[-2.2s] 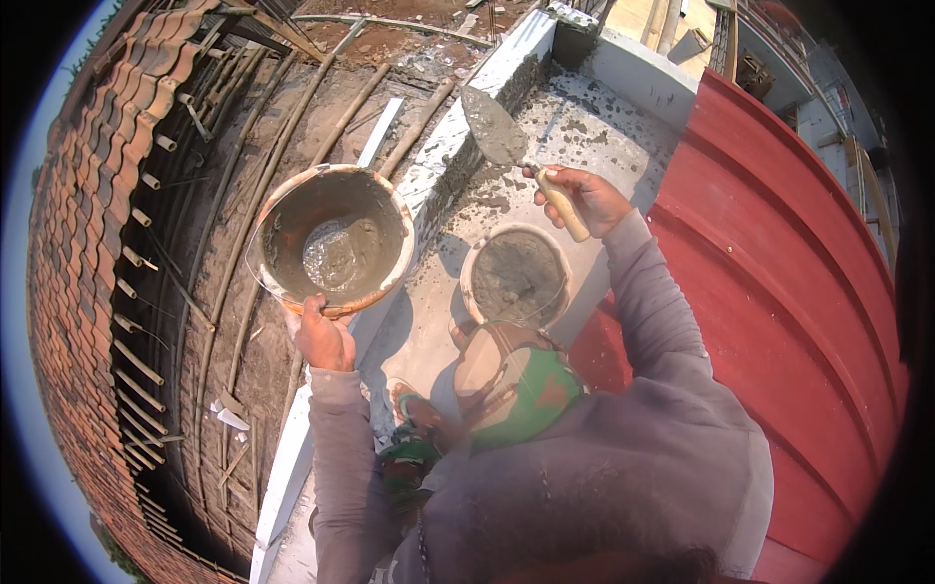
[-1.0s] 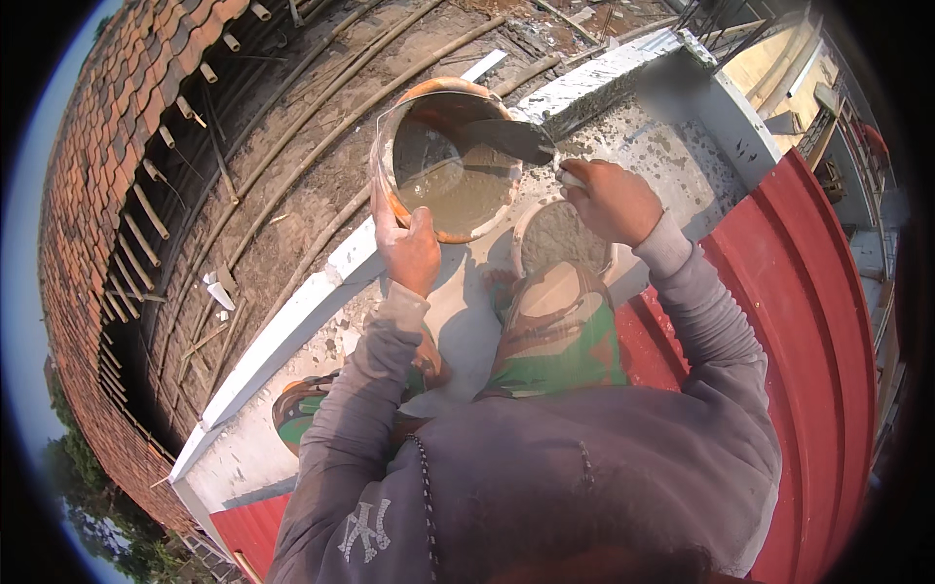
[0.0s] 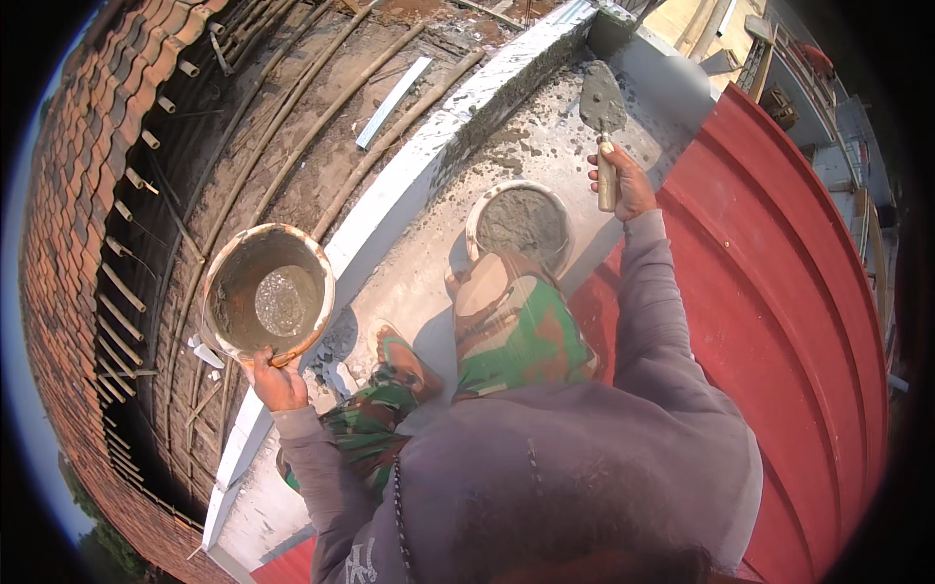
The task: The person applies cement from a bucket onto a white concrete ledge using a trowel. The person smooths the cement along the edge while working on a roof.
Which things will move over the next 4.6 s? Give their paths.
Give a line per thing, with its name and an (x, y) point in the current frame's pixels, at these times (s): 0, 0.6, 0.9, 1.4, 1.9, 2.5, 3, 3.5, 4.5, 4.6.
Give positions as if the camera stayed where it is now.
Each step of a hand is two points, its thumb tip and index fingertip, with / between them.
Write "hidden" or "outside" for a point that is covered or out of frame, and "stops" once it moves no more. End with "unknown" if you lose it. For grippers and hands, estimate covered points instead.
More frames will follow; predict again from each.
orange cement-stained bucket: (269, 293) (294, 287) (310, 242) (292, 265) (238, 311) (225, 344) (226, 330) (244, 332) (210, 345) (210, 344)
trowel with wooden handle: (603, 126) (513, 148) (437, 156) (357, 249) (275, 285) (385, 320) (302, 314) (279, 274) (387, 303) (377, 301)
left hand: (268, 348)/(255, 335) (296, 341)/(269, 328) (311, 299)/(275, 282) (289, 314)/(246, 281) (238, 347)/(227, 337) (217, 374)/(212, 368) (223, 360)/(203, 346) (250, 363)/(216, 340) (211, 374)/(203, 366) (211, 374)/(203, 366)
right hand: (604, 149)/(597, 142) (507, 185)/(519, 167) (493, 201)/(486, 164) (363, 236)/(381, 238) (310, 279)/(324, 277) (390, 309)/(400, 305) (306, 310)/(328, 290) (302, 269)/(305, 255) (394, 286)/(404, 278) (385, 281)/(396, 273)

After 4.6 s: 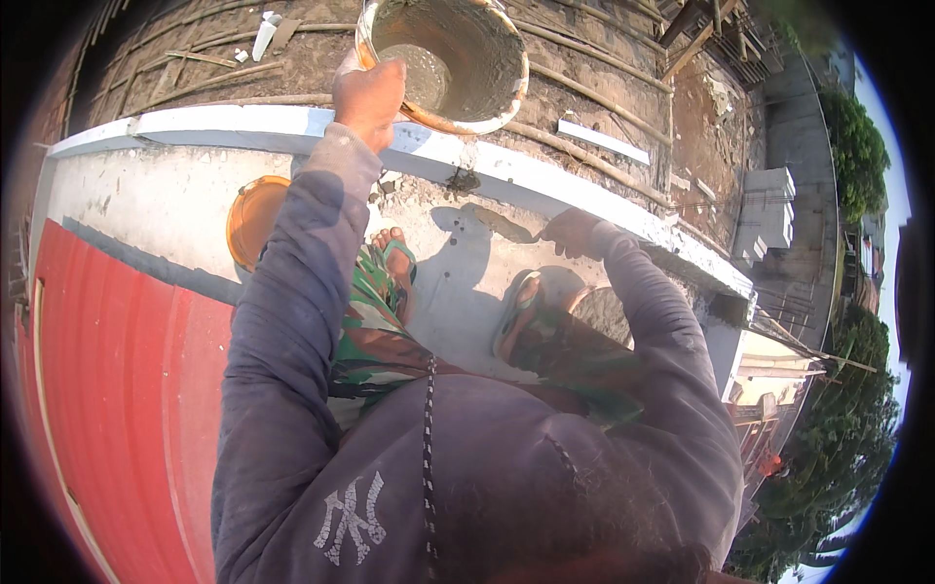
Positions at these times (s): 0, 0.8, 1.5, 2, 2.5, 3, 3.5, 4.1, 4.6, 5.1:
orange cement-stained bucket: (444, 60) (569, 102) (580, 96) (576, 94) (589, 117) (511, 77) (408, 48) (416, 57) (440, 63) (442, 69)
trowel with wooden handle: (514, 232) (582, 108) (582, 80) (565, 127) (565, 142) (559, 119) (498, 261) (496, 225) (477, 195) (496, 204)
left hand: (400, 66)/(393, 49) (500, 115)/(503, 62) (506, 114)/(514, 57) (506, 115)/(503, 49) (514, 132)/(531, 57) (458, 84)/(461, 46) (374, 53)/(354, 25) (376, 52)/(361, 32) (389, 55)/(374, 32) (397, 54)/(382, 30)
right hand: (548, 238)/(549, 241) (598, 157)/(606, 144) (599, 160)/(603, 145) (593, 181)/(599, 164) (588, 159)/(589, 168) (586, 152)/(586, 176) (523, 255)/(528, 262) (512, 231)/(519, 235) (501, 209)/(506, 196) (522, 226)/(529, 214)

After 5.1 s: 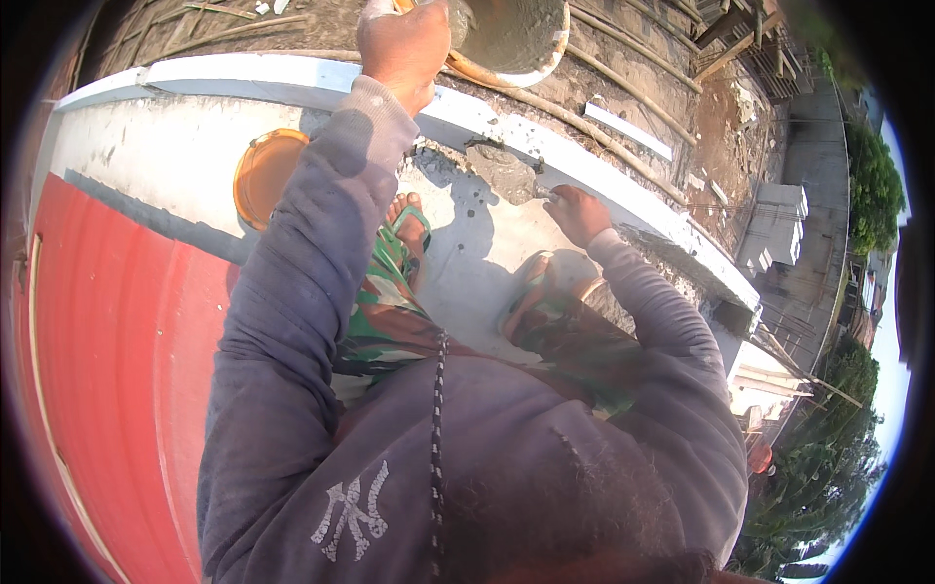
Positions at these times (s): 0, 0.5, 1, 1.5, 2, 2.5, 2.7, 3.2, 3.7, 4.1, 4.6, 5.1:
orange cement-stained bucket: (492, 35) (493, 39) (495, 34) (539, 66) (533, 53) (541, 45) (528, 12) (577, 71) (610, 96) (629, 142) (585, 93) outside
trowel with wooden handle: (522, 182) (506, 173) (528, 199) (629, 161) (609, 154) (596, 165) (646, 176) (622, 146) (655, 138) (589, 174) (600, 168) (696, 267)
left hand: (446, 12)/outside (446, 13)/outside (463, 15)/outside (499, 60)/(495, 30) (479, 57)/(471, 36) (480, 52)/(478, 15) (476, 29)/outside (527, 78)/(541, 20) (546, 97)/(570, 42) (567, 131)/(601, 71) (524, 87)/(529, 59) (427, 7)/outside
right hand: (546, 208)/(553, 196) (534, 189)/(534, 188) (550, 220)/(554, 208) (617, 189)/(637, 179) (623, 202)/(628, 193) (611, 194)/(607, 219) (647, 208)/(649, 208) (617, 191)/(624, 191) (635, 182)/(646, 185) (596, 178)/(586, 197) (609, 182)/(585, 194) (685, 257)/(678, 252)

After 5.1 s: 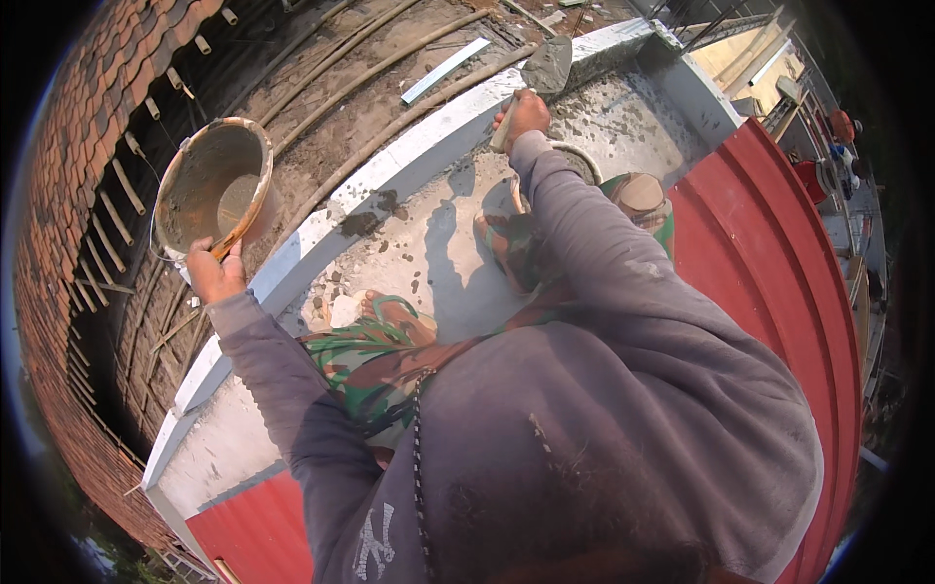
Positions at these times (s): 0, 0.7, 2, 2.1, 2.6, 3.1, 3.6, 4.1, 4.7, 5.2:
orange cement-stained bucket: (216, 190) (148, 344) hidden hidden hidden hidden hidden hidden hidden hidden
trowel with wooden handle: (535, 85) (576, 19) (603, 204) (599, 215) (600, 192) (555, 207) (571, 206) (580, 212) (613, 190) (673, 171)
white bucket full of mortar: (564, 175) (564, 175) (564, 175) (564, 175) (564, 175) (564, 175) (564, 175) (564, 175) (569, 177) (634, 150)
left hand: (212, 241)/(204, 238) (183, 364)/(170, 381) (263, 412)/(255, 416) (259, 406)/(251, 410) (240, 361)/(242, 354) (244, 349)/(244, 346) (262, 280)/(261, 272) (330, 163)/(332, 153) (260, 304)/(268, 303) (352, 129)/(357, 135)
right hand: (516, 94)/(514, 97) (570, 3)/(564, 4) (626, 232)/(630, 228) (627, 239)/(631, 232) (605, 215)/(610, 220) (559, 215)/(565, 232) (585, 224)/(590, 224) (576, 235)/(575, 242) (602, 176)/(595, 183) (663, 160)/(657, 163)

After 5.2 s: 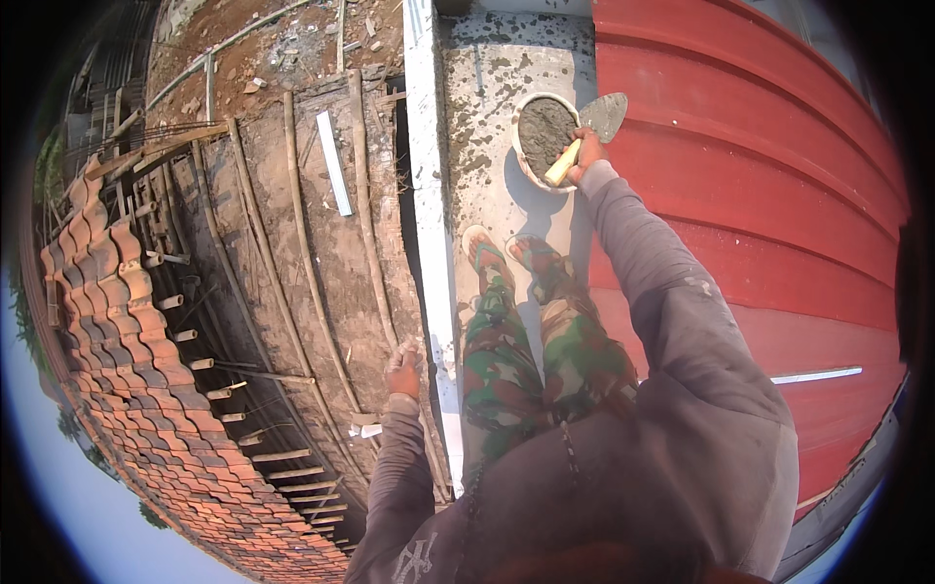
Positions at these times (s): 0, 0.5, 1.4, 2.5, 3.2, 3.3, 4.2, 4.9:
trowel with wooden handle: (590, 131) (579, 69) (550, 144) (502, 49) (472, 83) (461, 71) (453, 55) (454, 68)
white bucket full of mortar: (548, 142) (555, 114) stops
left hand: (409, 351)/(411, 345) (404, 153)/(396, 146) (408, 62)/(391, 80) (410, 67)/(400, 81) (411, 71)/(400, 82) (411, 72)/(401, 83) (411, 71)/(400, 83) (412, 64)/(403, 79)
right hand: (576, 131)/(573, 135) (565, 69)/(566, 76) (542, 153)/(540, 165) (479, 58)/(480, 66) (468, 67)/(464, 80) (463, 64)/(461, 76) (453, 51)/(458, 67) (456, 64)/(460, 81)

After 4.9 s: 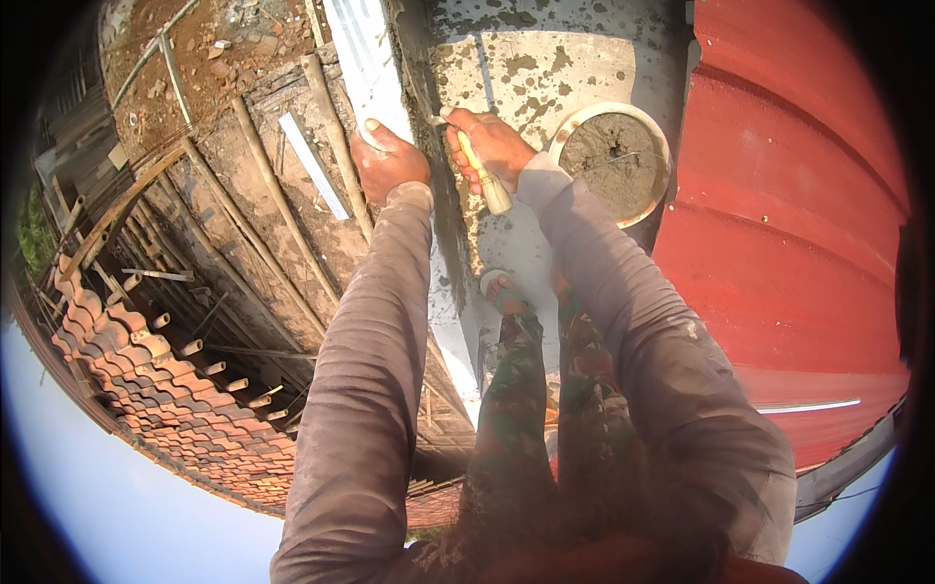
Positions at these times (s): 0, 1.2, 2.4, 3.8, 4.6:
trowel with wooden handle: (446, 124) (606, 223) (472, 134) (631, 224) (591, 231)
left hand: (372, 121)/(367, 131) (365, 119)/(348, 131) stops
right hand: (450, 114)/(461, 148) (611, 235)/(606, 250) (477, 122)/(472, 150) (616, 251)/(626, 254) (586, 264)/(572, 268)

